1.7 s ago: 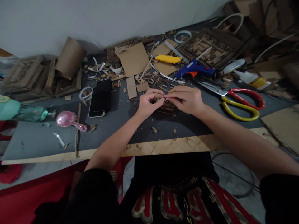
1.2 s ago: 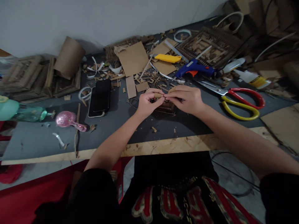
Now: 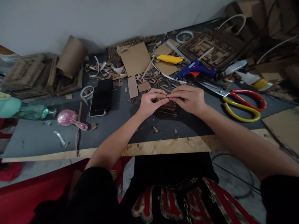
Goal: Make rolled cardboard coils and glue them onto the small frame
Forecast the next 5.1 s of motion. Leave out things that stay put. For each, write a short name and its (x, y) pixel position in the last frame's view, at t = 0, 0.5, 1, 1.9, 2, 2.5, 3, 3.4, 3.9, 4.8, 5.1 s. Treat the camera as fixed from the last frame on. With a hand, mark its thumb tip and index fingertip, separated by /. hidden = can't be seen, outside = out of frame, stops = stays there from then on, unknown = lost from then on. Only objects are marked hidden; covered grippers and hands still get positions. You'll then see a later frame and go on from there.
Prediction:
small decorated cardboard frame: (167, 107) (167, 107) (167, 107) (167, 107) (167, 107) (168, 99) (170, 110) (170, 111) stops
thin brown cardboard strip: hidden hidden hidden hidden hidden hidden hidden (174, 94) (171, 93) (181, 100) (181, 101)
left hand: (169, 100)/(167, 99) (165, 95)/(165, 95) (167, 101)/(166, 102) (141, 105)/(143, 105) (140, 101)/(143, 99) (148, 102)/(150, 96) (162, 115)/(164, 112) (161, 119)/(164, 112) (166, 123)/(162, 104) (164, 118)/(166, 103) (163, 120)/(164, 105)
right hand: (169, 97)/(165, 98) (169, 97)/(167, 95) (184, 86)/(176, 93) unknown

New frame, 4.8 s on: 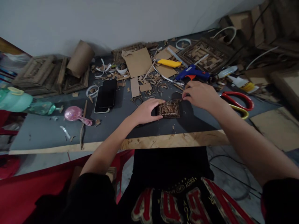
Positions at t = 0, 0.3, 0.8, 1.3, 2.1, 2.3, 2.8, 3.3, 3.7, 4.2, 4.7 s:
thin brown cardboard strip: (179, 100) (179, 101) (181, 97) (179, 95) (182, 99) (182, 99) (183, 98) (185, 97) (184, 96) (185, 98) (183, 92)
left hand: (163, 116)/(165, 102) (162, 117)/(163, 104) (165, 115)/(168, 101) (163, 103)/(163, 94) (159, 100)/(160, 93) (158, 101)/(157, 90) (158, 101)/(156, 89) (155, 98)/(157, 89) (150, 95)/(154, 89) (151, 94)/(154, 89) (155, 96)/(157, 92)
right hand: (186, 96)/(184, 99) (187, 95)/(186, 99) (188, 95)/(185, 94) (184, 89)/(183, 90) (187, 98)/(186, 100) (188, 99)/(188, 100) (190, 98)/(189, 95) (191, 95)/(190, 95) (191, 96)/(189, 93) (190, 95)/(188, 89) (188, 95)/(186, 88)

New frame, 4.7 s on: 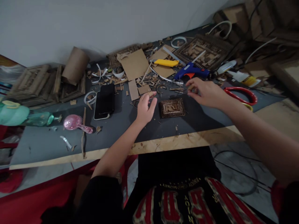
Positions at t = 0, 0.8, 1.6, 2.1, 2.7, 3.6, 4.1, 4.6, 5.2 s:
red and yellow handled scissors: (227, 91) (223, 93) (218, 109) (204, 103) (200, 100) hidden hidden (192, 99) (216, 93)
thin brown cardboard strip: (183, 91) (166, 93) (166, 92) (171, 86) (173, 88) (169, 89) (172, 92) (165, 92) (164, 91)
left hand: (155, 98)/(156, 94) (165, 94)/(166, 98) (163, 92)/(164, 95) (169, 88)/(170, 92) (170, 91)/(173, 96) (169, 90)/(171, 94) (172, 94)/(173, 98) (166, 93)/(168, 94) (166, 91)/(165, 93)
right hand: (188, 94)/(186, 87) (220, 99)/(226, 89) (213, 106)/(218, 105) (204, 109)/(207, 115) (199, 106)/(205, 111) unknown

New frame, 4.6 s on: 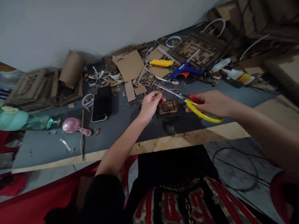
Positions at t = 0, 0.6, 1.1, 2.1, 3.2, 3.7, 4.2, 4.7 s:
red and yellow handled scissors: (186, 99) (211, 92) stops
right hand: (187, 107)/(193, 110) (183, 91)/(183, 86) (168, 91)/(162, 90) (165, 93)/(164, 95) (164, 95)/(163, 96) (164, 94)/(163, 96) stops

